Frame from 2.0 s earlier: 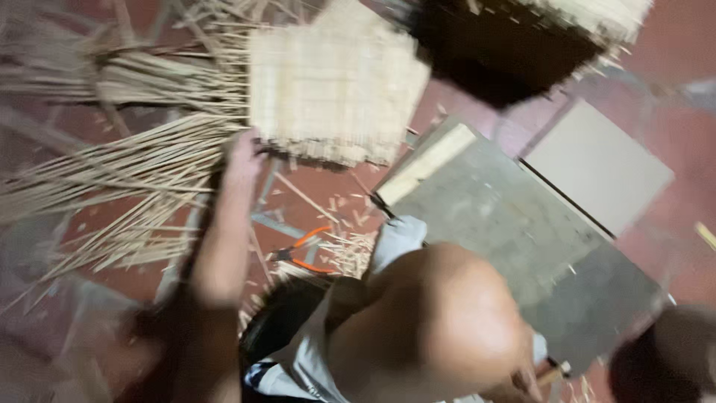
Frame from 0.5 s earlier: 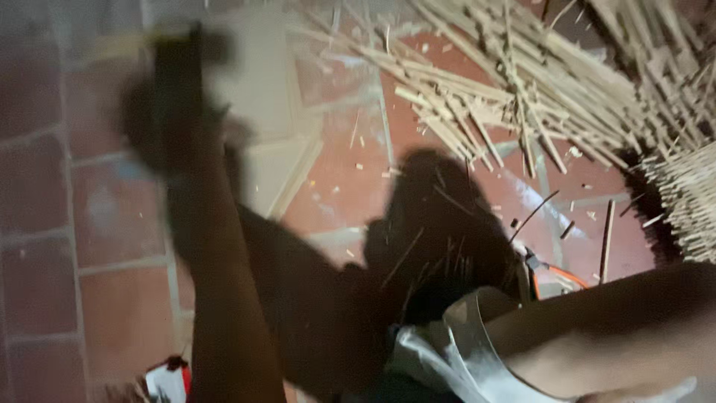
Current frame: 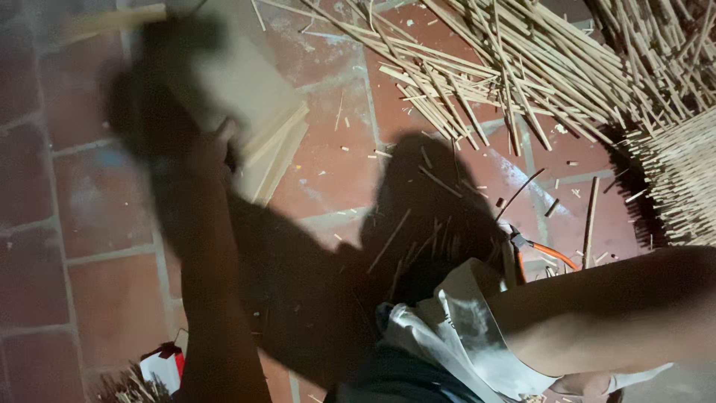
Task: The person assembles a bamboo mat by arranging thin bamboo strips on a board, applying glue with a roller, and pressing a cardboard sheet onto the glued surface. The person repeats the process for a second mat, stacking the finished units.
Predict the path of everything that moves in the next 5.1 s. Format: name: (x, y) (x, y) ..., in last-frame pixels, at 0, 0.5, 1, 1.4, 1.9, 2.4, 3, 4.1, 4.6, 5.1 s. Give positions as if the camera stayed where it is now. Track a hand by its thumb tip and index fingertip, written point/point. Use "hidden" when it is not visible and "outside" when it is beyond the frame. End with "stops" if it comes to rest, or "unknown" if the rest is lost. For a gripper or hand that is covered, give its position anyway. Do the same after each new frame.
stack of cardboard sheets: (229, 95) (243, 118) (410, 94) outside outside outside outside outside outside outside
left hand: (183, 79)/(167, 69) (229, 159)/(218, 151) (382, 157)/(382, 151) (624, 351)/(623, 334) outside outside outside outside outside outside

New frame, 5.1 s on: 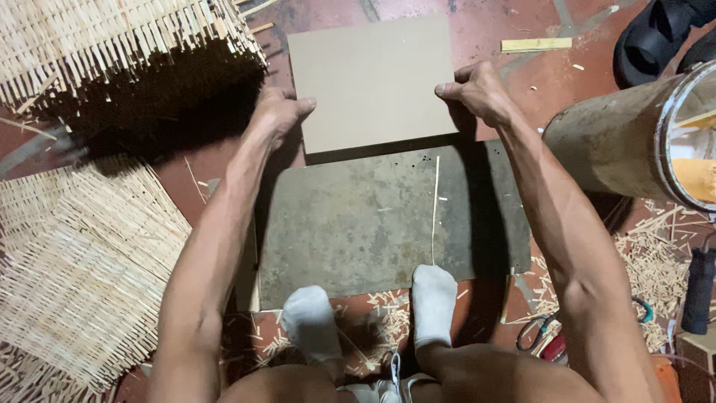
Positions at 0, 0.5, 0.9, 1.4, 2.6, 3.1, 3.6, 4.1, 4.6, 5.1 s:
woven bamboo mat: (81, 297) (81, 297) (81, 297) (81, 297) (81, 297) (75, 273) (22, 376) (345, 217) (371, 213) (371, 213)
flat wooden slat: (248, 257) (248, 257) (248, 257) (248, 257) (248, 257) (248, 257) (248, 257) (248, 257) (249, 238) (266, 246)
left hand: (314, 104)/(309, 101) (313, 109)/(315, 94) (313, 98)/(313, 78) (260, 252)/(255, 247) (58, 352)/(29, 353) (48, 319)/(42, 317) (12, 363)/(15, 345) (248, 232)/(252, 226) (251, 230)/(219, 218) (256, 234)/(253, 226)
right hand: (434, 87)/(442, 82) (434, 94)/(433, 80) (438, 82)/(434, 66) (444, 232)/(438, 224) (471, 218)/(469, 213) (477, 231)/(476, 226) (454, 236)/(445, 233) (432, 212)/(425, 193) (450, 218)/(452, 205) (479, 245)/(481, 234)

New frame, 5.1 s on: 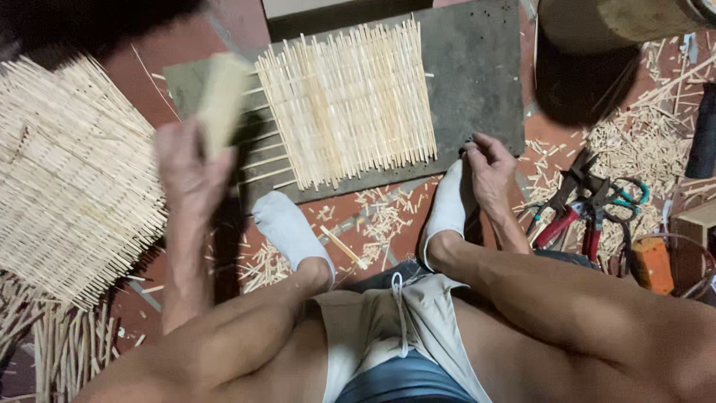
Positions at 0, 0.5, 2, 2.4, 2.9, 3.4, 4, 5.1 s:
flat wooden slat: (222, 112) (361, 116) (354, 111) (362, 116) (354, 108) stops
short bamboo stick: (343, 247) (343, 247) (343, 247) (343, 247) (334, 229) (540, 133) (433, 173) (400, 166)
left hand: (225, 138)/(222, 133) (353, 130)/(361, 104) (355, 113)/(367, 101) (355, 130)/(361, 115) (355, 115)/(364, 104) (354, 127)/(362, 111) (349, 136)/(364, 108) (346, 130)/(366, 104)
right hand: (470, 146)/(472, 136) (466, 153)/(467, 138) (466, 153)/(467, 140) (432, 187)/(424, 176) (349, 244)/(351, 236) (559, 164)/(554, 148) (433, 182)/(442, 181) (406, 182)/(412, 177)

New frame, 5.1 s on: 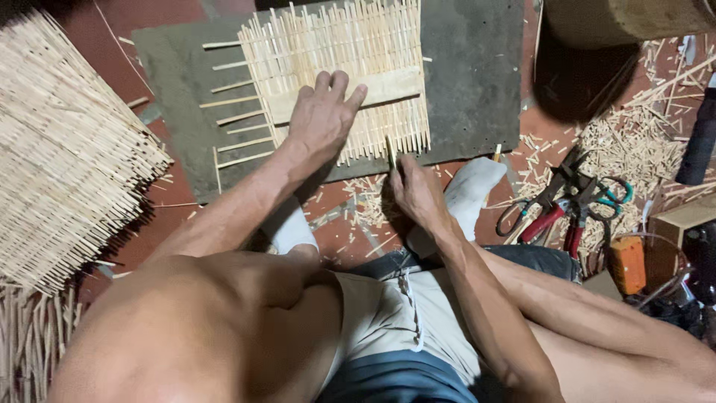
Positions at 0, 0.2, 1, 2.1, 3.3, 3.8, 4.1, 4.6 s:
short bamboo stick: (390, 156) (395, 163) (366, 162) (340, 169) (317, 173) (336, 174) (345, 172) (347, 171)
left hand: (336, 114)/(357, 87) (331, 113)/(356, 87) (364, 89)/(359, 85) (367, 79)/(350, 70) (372, 84)/(358, 73) (370, 86)/(358, 79) (365, 95)/(360, 87) (366, 93)/(358, 86)
right hand: (396, 172)/(402, 167) (398, 177)/(404, 176) (373, 178)/(381, 174) (348, 182)/(349, 175) (327, 186)/(327, 186) (344, 187)/(349, 188) (350, 185)/(351, 182) (350, 182)/(354, 179)

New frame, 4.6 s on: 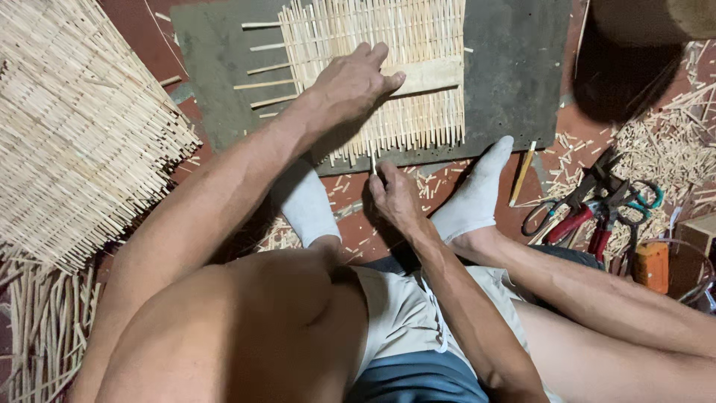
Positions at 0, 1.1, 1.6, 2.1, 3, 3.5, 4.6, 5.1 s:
flat wooden slat: (383, 82) (383, 83) (384, 83) (384, 83) (376, 96) (372, 100) (374, 96) (375, 95)
short bamboo stick: (374, 163) (397, 160) (426, 159) (425, 159) (476, 8) (471, 28) (442, 21) (392, 23)
left hand: (401, 83)/(391, 77) (390, 92)/(390, 86) (393, 93)/(388, 87) (399, 89)/(379, 88) (411, 120)/(417, 85) (406, 120)/(414, 90) (410, 125)/(399, 98) (409, 134)/(398, 122)
right hand: (374, 175)/(378, 172) (399, 179)/(399, 173) (427, 176)/(429, 174) (425, 170)/(430, 170) (469, 12)/(459, 1) (465, 24)/(457, 21) (438, 20)/(427, 18) (387, 22)/(379, 18)

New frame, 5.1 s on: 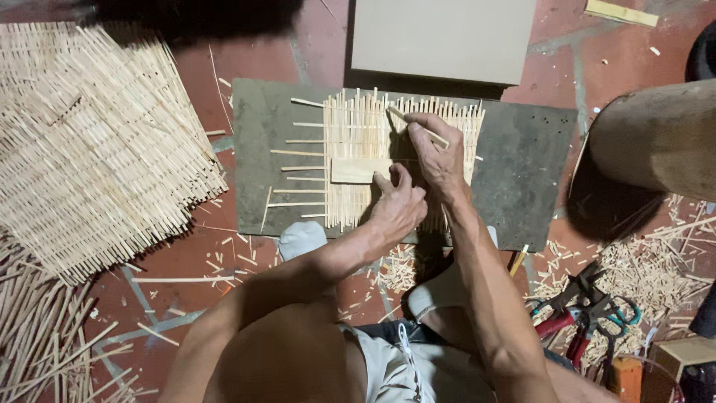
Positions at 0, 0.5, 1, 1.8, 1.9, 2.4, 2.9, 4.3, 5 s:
short bamboo stick: (418, 127) (417, 128) (387, 122) (408, 116) (447, 128) (438, 136) (448, 143) (485, 154) (512, 165)
left hand: (415, 213)/(407, 199) (409, 212)/(405, 199) (410, 218)/(401, 210) (412, 212)/(404, 204) (413, 209)/(411, 196) (406, 214)/(412, 190) (410, 210)/(412, 187) (392, 209)/(423, 191) (401, 210)/(425, 191)
right hand: (414, 126)/(408, 120) (414, 128)/(406, 122) (382, 120)/(374, 114) (406, 116)/(398, 110) (439, 120)/(431, 116) (434, 133)/(429, 127) (442, 138)/(435, 134) (482, 149)/(475, 145) (512, 154)/(506, 146)

